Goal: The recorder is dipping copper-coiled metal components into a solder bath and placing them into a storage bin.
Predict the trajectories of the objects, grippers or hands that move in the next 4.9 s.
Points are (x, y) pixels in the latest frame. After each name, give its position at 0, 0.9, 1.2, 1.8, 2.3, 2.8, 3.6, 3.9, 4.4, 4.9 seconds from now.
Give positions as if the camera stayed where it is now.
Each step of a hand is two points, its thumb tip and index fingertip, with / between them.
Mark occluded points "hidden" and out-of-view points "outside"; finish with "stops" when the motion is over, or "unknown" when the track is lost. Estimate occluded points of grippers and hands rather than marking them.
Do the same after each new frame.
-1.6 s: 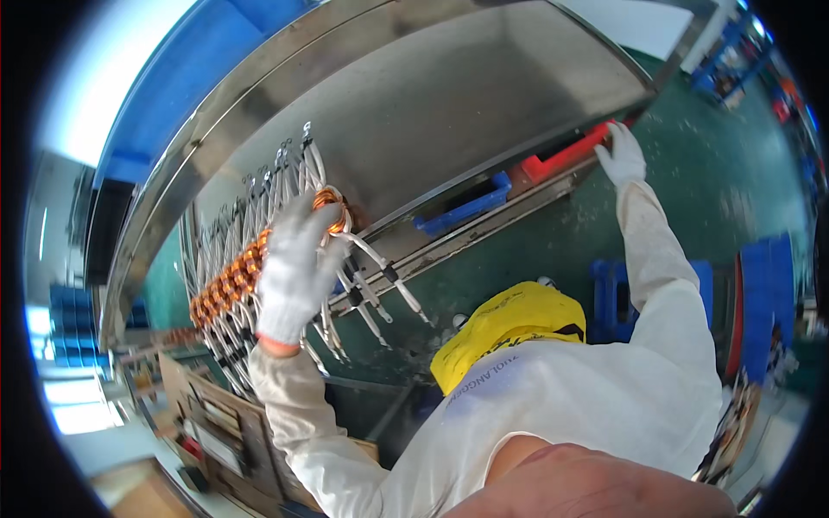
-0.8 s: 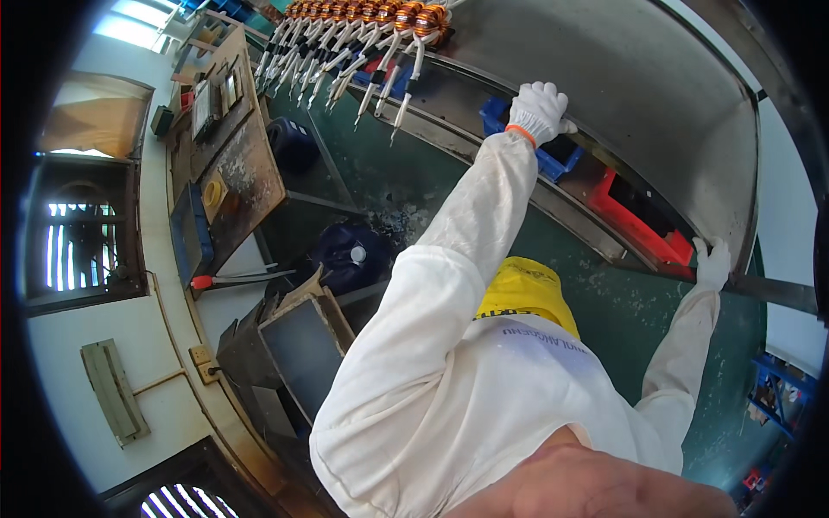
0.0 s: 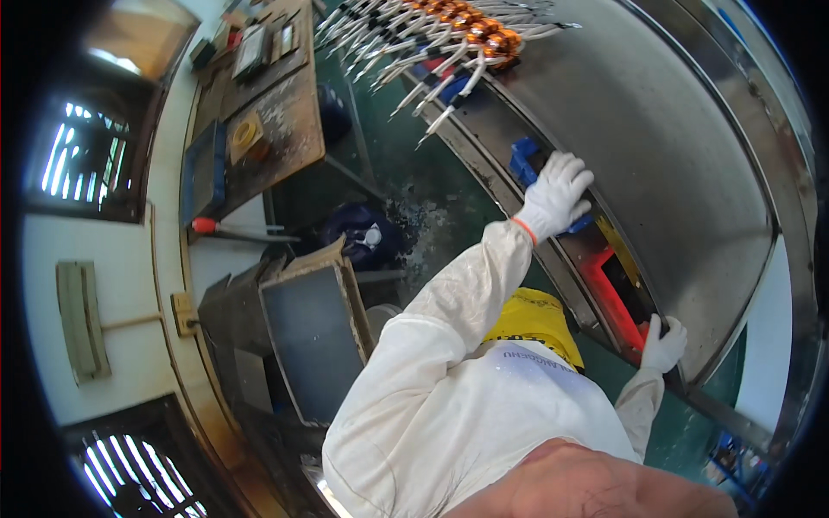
left hand: (585, 207)/(588, 178) (494, 444)/(501, 434) (497, 453)/(503, 449) (520, 482)/(523, 480) (476, 486)/(473, 482) (461, 491)/(460, 485) (435, 505)/(424, 511) (430, 501)/(426, 501) (427, 503)/(426, 501) (448, 513)/(434, 514)
right hand: (657, 316)/(669, 320) (536, 132)/(554, 113) (541, 129)/(557, 116) (558, 130)/(570, 115) (505, 392)/(490, 372) (490, 401)/(485, 384) (411, 465)/(381, 466) (407, 466)/(377, 463) (407, 467)/(382, 467) (413, 476)/(387, 478)

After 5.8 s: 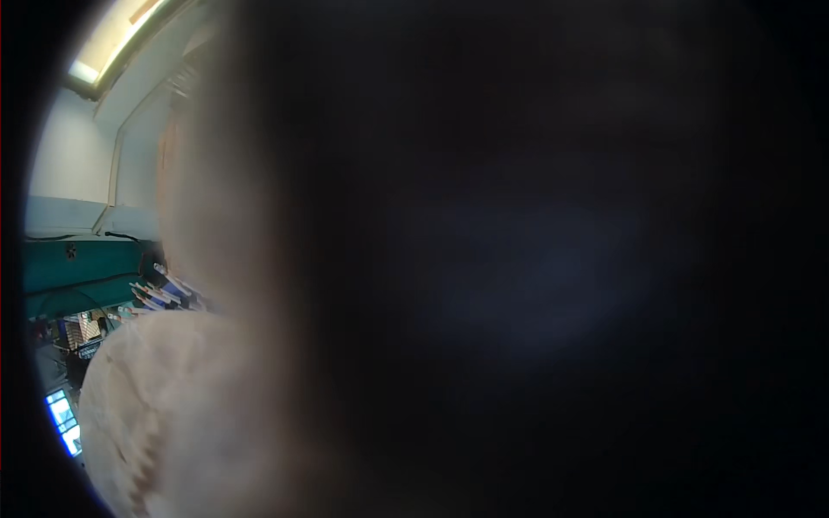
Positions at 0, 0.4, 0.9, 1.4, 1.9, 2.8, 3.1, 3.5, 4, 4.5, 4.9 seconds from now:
left hand: (467, 325)/(450, 306) (446, 330)/(427, 314) (426, 335)/(405, 323) (425, 327)/(410, 320) (427, 321)/(405, 314) (436, 322)/(408, 318) (446, 321)/(416, 319) (446, 321)/(412, 322) (407, 366)/(377, 380) (331, 215)/(327, 208) (252, 170)/(243, 165)
right hand: (512, 216)/(524, 183) (511, 217)/(518, 184) (511, 223)/(523, 192) (518, 221)/(528, 189) (522, 225)/(536, 196) (514, 225)/(525, 193) (516, 226)/(528, 195) (512, 226)/(524, 194) (515, 228)/(527, 199) (462, 248)/(432, 244) (450, 228)/(417, 237)

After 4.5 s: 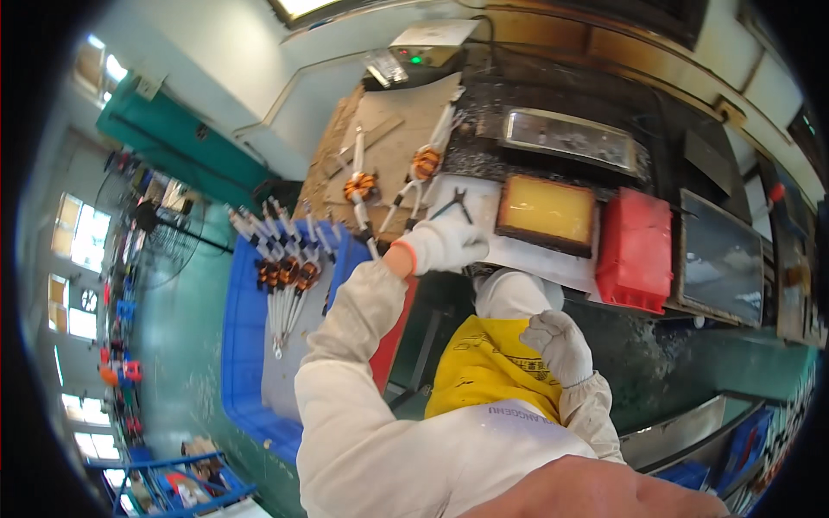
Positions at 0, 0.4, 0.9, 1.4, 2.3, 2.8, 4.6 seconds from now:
copper-wound toroidal coil with white sleeved leads: (425, 163) (427, 161) (428, 161) (413, 138) (521, 237) (574, 265) (672, 256)
left hand: (482, 253)/(478, 246) (424, 179)/(417, 170) (432, 178)/(418, 161) (420, 154)/(403, 144) (499, 235)/(529, 212) (559, 270)/(588, 245) (654, 278)/(675, 233)
right hand: (566, 329)/(544, 316) (561, 311)/(532, 305) (560, 308)/(533, 304) (558, 306)/(531, 303) (544, 308)/(523, 302) (543, 306)/(524, 302) (548, 340)/(534, 342)

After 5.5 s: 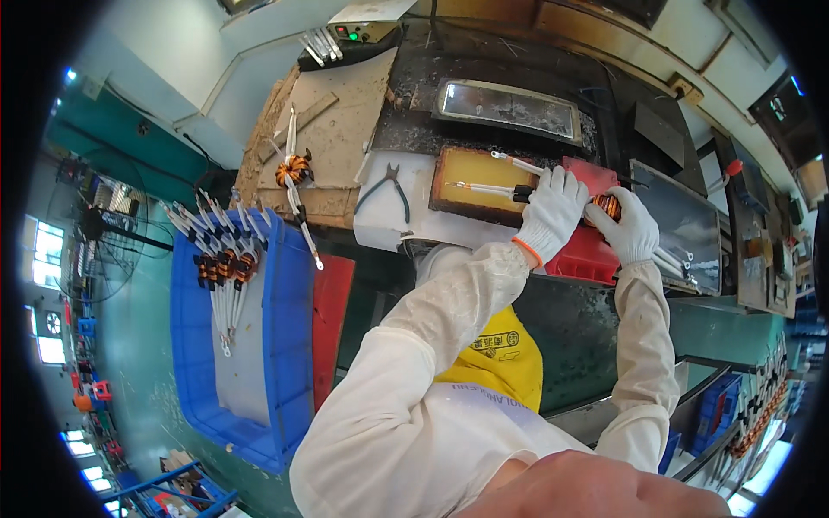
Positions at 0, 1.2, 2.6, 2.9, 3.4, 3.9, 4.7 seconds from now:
copper-wound toroidal coil with white sleeved leads: (604, 208) (604, 209) (604, 208) (601, 197) (597, 174) (596, 165) (595, 163)
left hand: (572, 203)/(574, 189) (572, 207)/(573, 196) (573, 202)/(576, 192) (577, 184)/(579, 177) (575, 162)/(578, 155) (577, 157)/(582, 148) (578, 153)/(582, 147)
right hand: (591, 210)/(608, 197) (591, 206)/(610, 194) (593, 223)/(611, 188) (589, 211)/(611, 178) (583, 184)/(608, 157) (582, 172)/(609, 152) (581, 171)/(609, 155)

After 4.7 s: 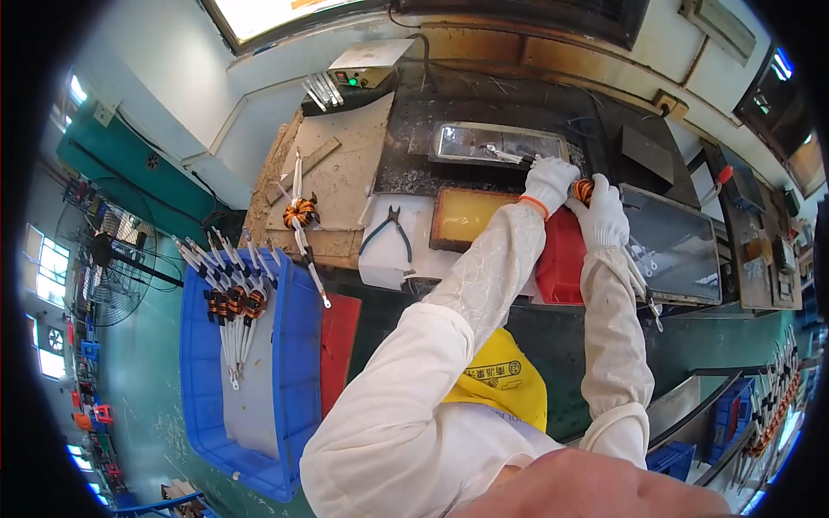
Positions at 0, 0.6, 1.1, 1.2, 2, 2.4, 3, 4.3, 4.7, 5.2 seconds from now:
copper-wound toroidal coil with white sleeved leads: (584, 192) (583, 192) (584, 190) (584, 191) (584, 191) (584, 190) (584, 191) (598, 215) (612, 242) (612, 253)
left hand: (568, 184)/(571, 177) (568, 183)/(570, 177) (567, 182)/(568, 178) (567, 182)/(568, 177) (566, 182)/(570, 177) (567, 182)/(570, 177) (567, 182)/(569, 177) (581, 206)/(587, 197) (615, 215)/(622, 208) (618, 238)/(638, 228)
right hand: (570, 200)/(596, 182) (570, 201)/(596, 182) (570, 202)/(596, 180) (571, 201)/(596, 180) (570, 201)/(596, 181) (570, 201)/(596, 181) (571, 202)/(596, 182) (585, 224)/(613, 206) (597, 244)/(632, 233) (595, 253)/(631, 244)

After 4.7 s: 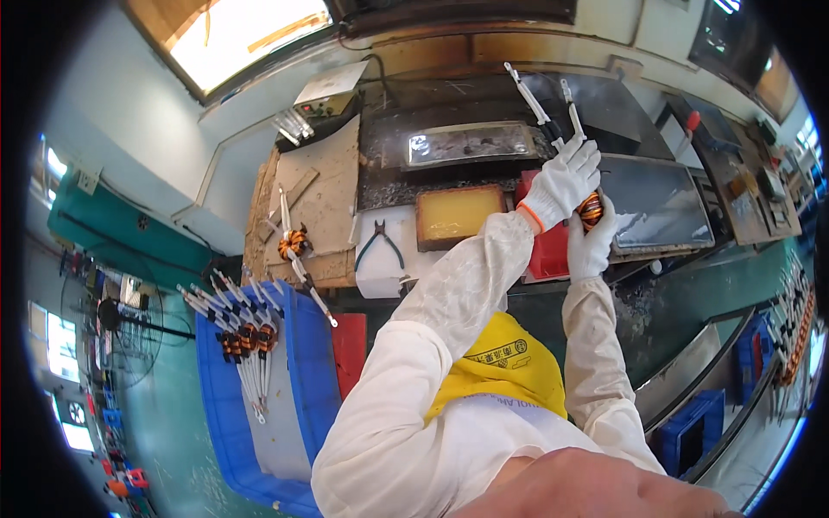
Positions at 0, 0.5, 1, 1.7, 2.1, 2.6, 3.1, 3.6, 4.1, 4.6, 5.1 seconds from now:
left hand: (584, 182)/(589, 174) (590, 202)/(606, 188) (591, 195)/(612, 178) (588, 183)/(574, 171) (587, 182)/(582, 169) (597, 202)/(617, 175) (578, 216)/(592, 188) (561, 262)/(567, 238) unknown

